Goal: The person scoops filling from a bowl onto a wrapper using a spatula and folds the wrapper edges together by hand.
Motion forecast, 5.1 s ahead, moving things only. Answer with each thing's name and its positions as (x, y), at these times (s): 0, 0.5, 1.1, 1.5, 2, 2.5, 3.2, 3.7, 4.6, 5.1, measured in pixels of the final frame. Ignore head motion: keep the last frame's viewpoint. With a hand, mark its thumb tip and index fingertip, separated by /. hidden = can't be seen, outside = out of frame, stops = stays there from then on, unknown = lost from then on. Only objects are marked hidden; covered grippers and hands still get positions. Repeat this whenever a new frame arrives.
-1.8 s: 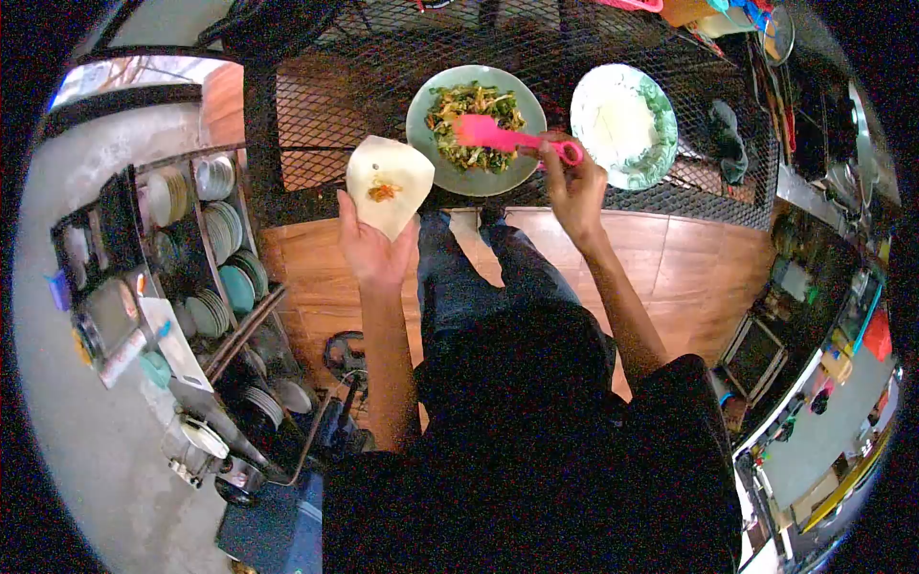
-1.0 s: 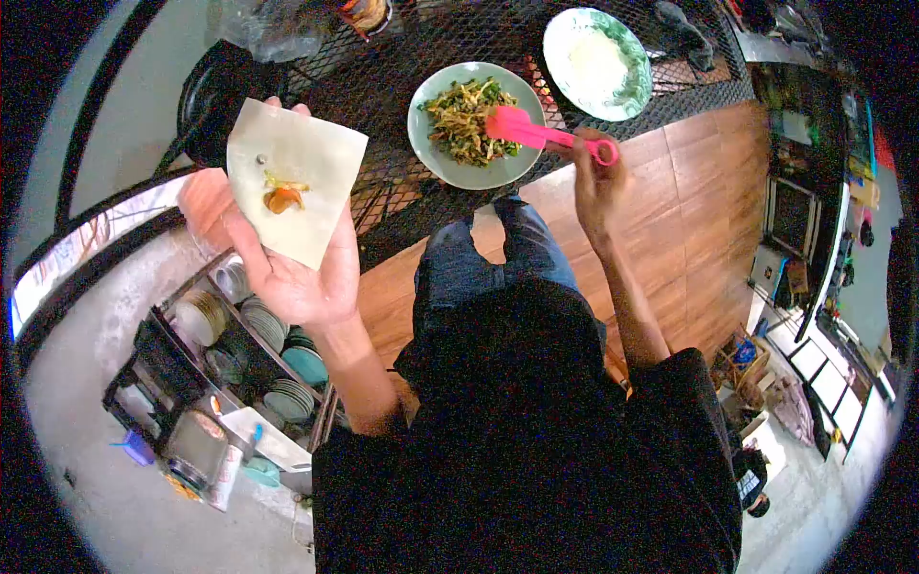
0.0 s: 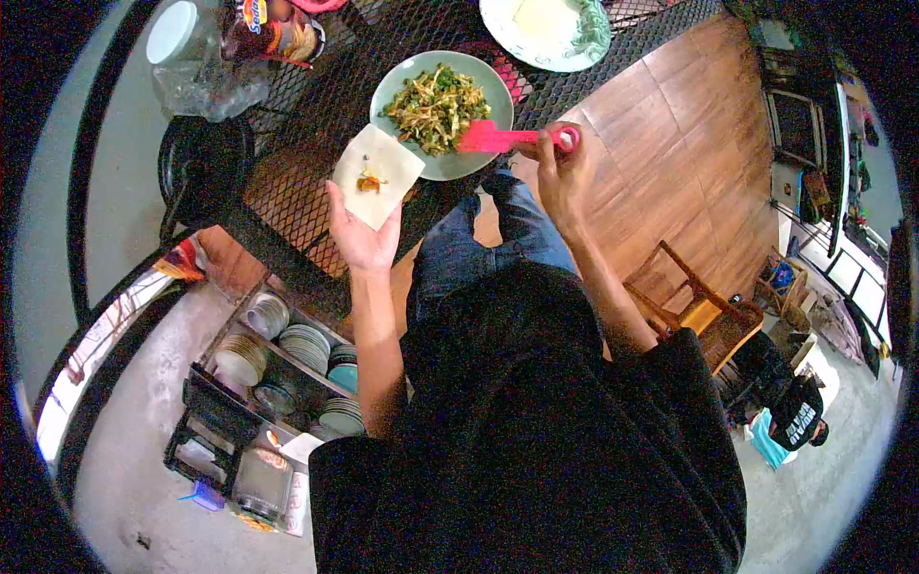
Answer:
square dumpling wrapper with filling: (376, 175) (386, 169) (387, 162) (383, 156) (377, 149) (368, 136) (358, 145) (361, 156) (389, 149) (393, 141)
pink spatula: (515, 139) (524, 122) (517, 133) (512, 123) (517, 129) (521, 119) (513, 132) (520, 113) (492, 117) (456, 155)
left hand: (327, 182)/(356, 152) (337, 172)/(370, 145) (339, 163)/(367, 140) unknown
right hand: (543, 132)/(548, 131) (558, 129)/(561, 123) (547, 146)/(545, 134) (535, 141)/(536, 128) (555, 129)/(550, 125) (552, 128)/(549, 121) (544, 132)/(540, 129) (561, 115)/(556, 112) (547, 124)/(540, 118) (508, 187)/(494, 169)

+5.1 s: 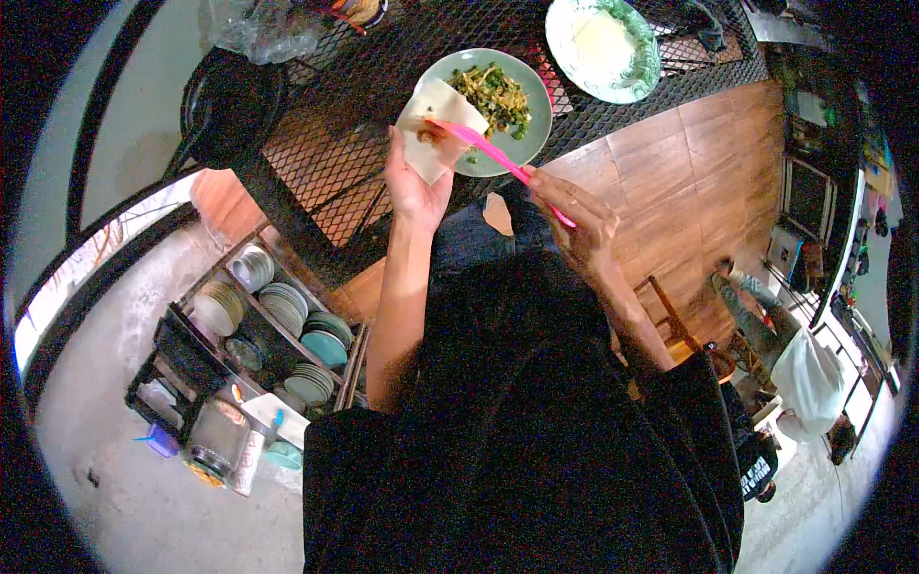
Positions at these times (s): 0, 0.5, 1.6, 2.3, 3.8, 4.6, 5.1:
square dumpling wrapper with filling: (437, 128) (436, 137) (401, 149) (348, 162) (339, 172) (412, 146) (409, 147)
pink spatula: (498, 158) (521, 139) (580, 118) (543, 119) (562, 140) (513, 170) (499, 168)
left hand: (390, 128)/(421, 105) (388, 132)/(421, 108) (349, 156)/(380, 126) (276, 196)/(301, 127) (276, 195)/(314, 121) (364, 158)/(389, 114) (365, 159)/(389, 117)
right hand: (539, 200)/(533, 180) (563, 180)/(562, 162) (618, 136)/(609, 126) (576, 132)/(571, 122) (606, 157)/(596, 149) (576, 211)/(575, 198) (560, 215)/(555, 203)

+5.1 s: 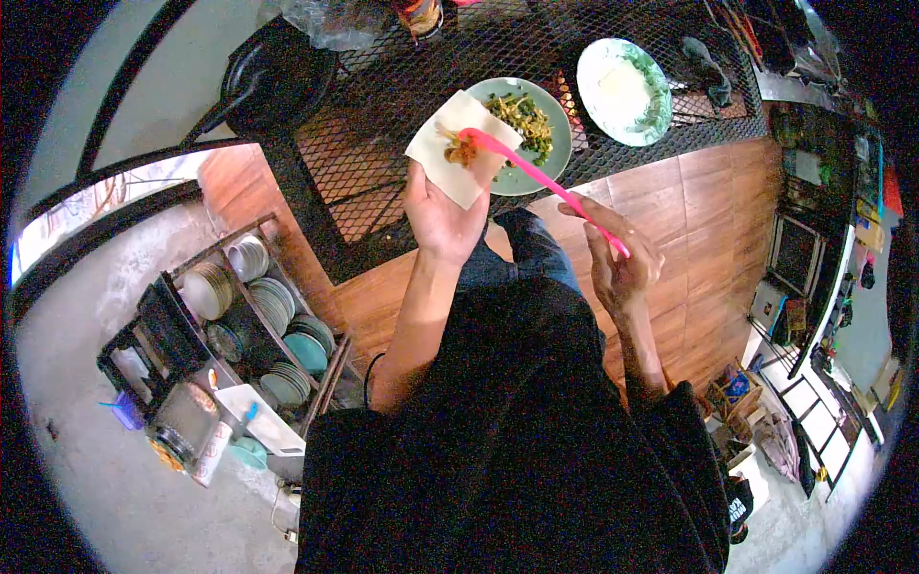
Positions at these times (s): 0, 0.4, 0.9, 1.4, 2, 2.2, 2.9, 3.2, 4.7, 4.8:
square dumpling wrapper with filling: (458, 148) (448, 141) (437, 142) (439, 147) (446, 142) (454, 146) (434, 177) (481, 173) (652, 191) (658, 195)
pink spatula: (540, 177) (547, 173) (551, 169) (551, 170) (561, 158) (560, 156) (553, 156) (547, 158) hidden hidden
left hand: (416, 151)/(445, 118) (401, 143)/(429, 109) (390, 148)/(419, 111) (391, 155)/(419, 116) (394, 148)/(427, 109) (407, 147)/(438, 112) (383, 192)/(412, 149) (430, 191)/(454, 145) (577, 229)/(617, 150) (586, 236)/(620, 151)
right hand: (586, 223)/(584, 212) (586, 228)/(587, 210) (613, 224)/(609, 200) (614, 219)/(612, 196) (613, 215)/(614, 189) (607, 207)/(609, 183) (588, 177)/(583, 173) (578, 182)/(578, 177) (665, 224)/(692, 172) (668, 234)/(712, 181)

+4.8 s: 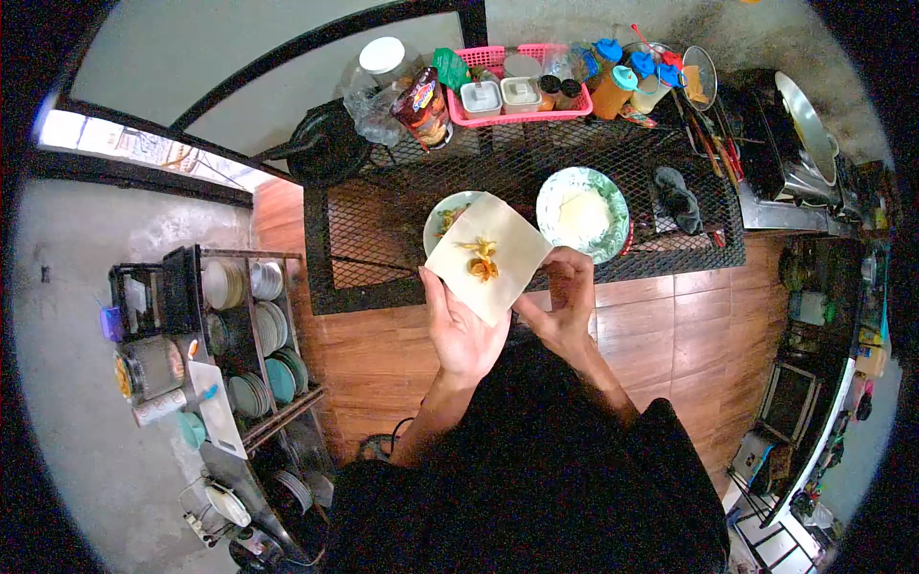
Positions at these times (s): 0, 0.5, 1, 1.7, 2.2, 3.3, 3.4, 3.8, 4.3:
square dumpling wrapper with filling: (487, 257) (485, 256) (463, 276) (443, 262) (432, 276) (451, 285) (451, 285) (454, 265) (457, 248)
left hand: (416, 269)/(462, 225) (396, 293)/(442, 223) (475, 354)/(452, 283) (403, 312)/(401, 274) (421, 341)/(374, 269) (435, 309)/(423, 286) (435, 301)/(425, 282) (426, 280)/(432, 267) (438, 271)/(435, 251)
right hand: (507, 295)/(545, 252) (507, 299)/(531, 272) (498, 317)/(531, 297) (490, 296)/(510, 274) (472, 300)/(491, 283) (472, 309)/(487, 298) (467, 308)/(483, 296) (473, 284)/(475, 258) (485, 257)/(483, 242)

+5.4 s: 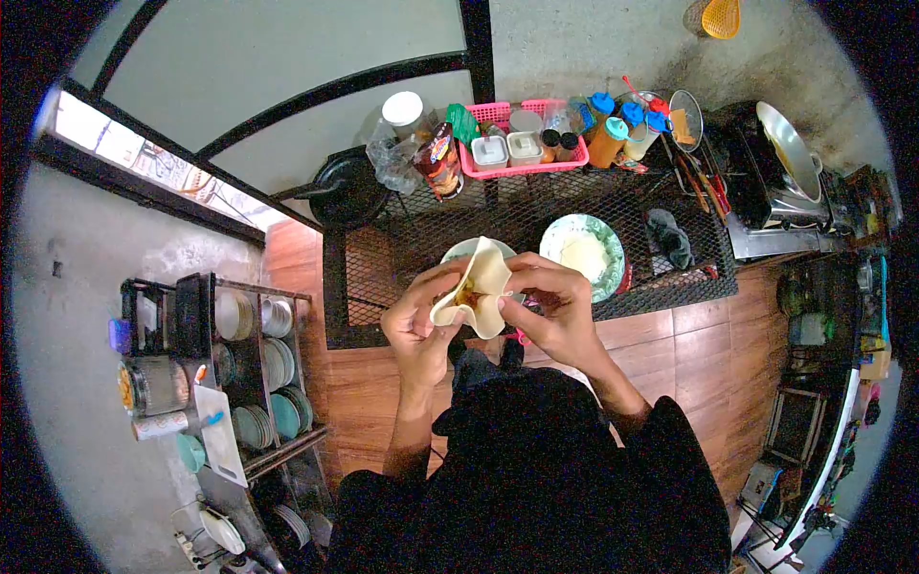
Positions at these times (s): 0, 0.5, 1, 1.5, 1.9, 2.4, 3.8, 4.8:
square dumpling wrapper with filling: (475, 291) (472, 279) (471, 276) (462, 281) (456, 278) (468, 277) (473, 296) (473, 289)
left hand: (465, 309)/(454, 278) (446, 296)/(444, 280) (445, 299)/(436, 290) (450, 304)/(442, 277) (429, 293)/(432, 258) (439, 291)/(447, 264) (456, 292)/(460, 287) (465, 287)/(472, 278)
right hand: (499, 306)/(493, 288) (495, 301)/(501, 280) (495, 298)/(499, 274) (485, 301)/(489, 284) (474, 290)/(479, 272) (488, 276)/(495, 266) (482, 290)/(486, 276) (487, 291)/(484, 273)

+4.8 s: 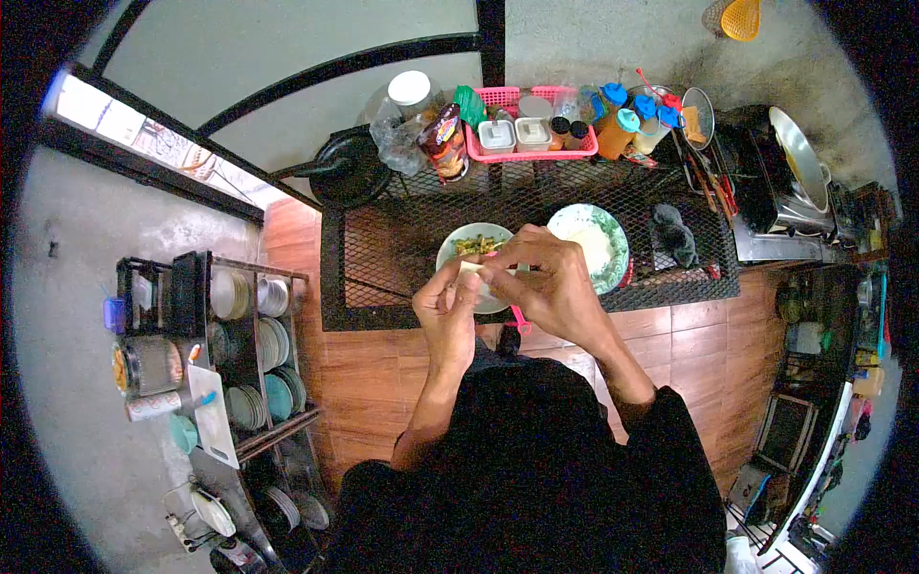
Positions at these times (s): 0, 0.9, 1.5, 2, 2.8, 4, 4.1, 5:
square dumpling wrapper with filling: (477, 276) (485, 270) (490, 287) (508, 283) (493, 295) (482, 316) (482, 319) (473, 307)
left hand: (469, 274)/(476, 264) (463, 276)/(465, 257) (473, 298)/(476, 277) (500, 293)/(494, 258) (482, 298)/(475, 281) (476, 319)/(470, 310) (479, 323)/(472, 312) (466, 314)/(464, 303)
right hand: (492, 279)/(490, 259) (519, 271)/(522, 239) (514, 291)/(528, 237) (514, 291)/(515, 251) (518, 293)/(528, 250) (499, 317)/(500, 299) (500, 315)/(503, 300) (497, 308)/(499, 288)

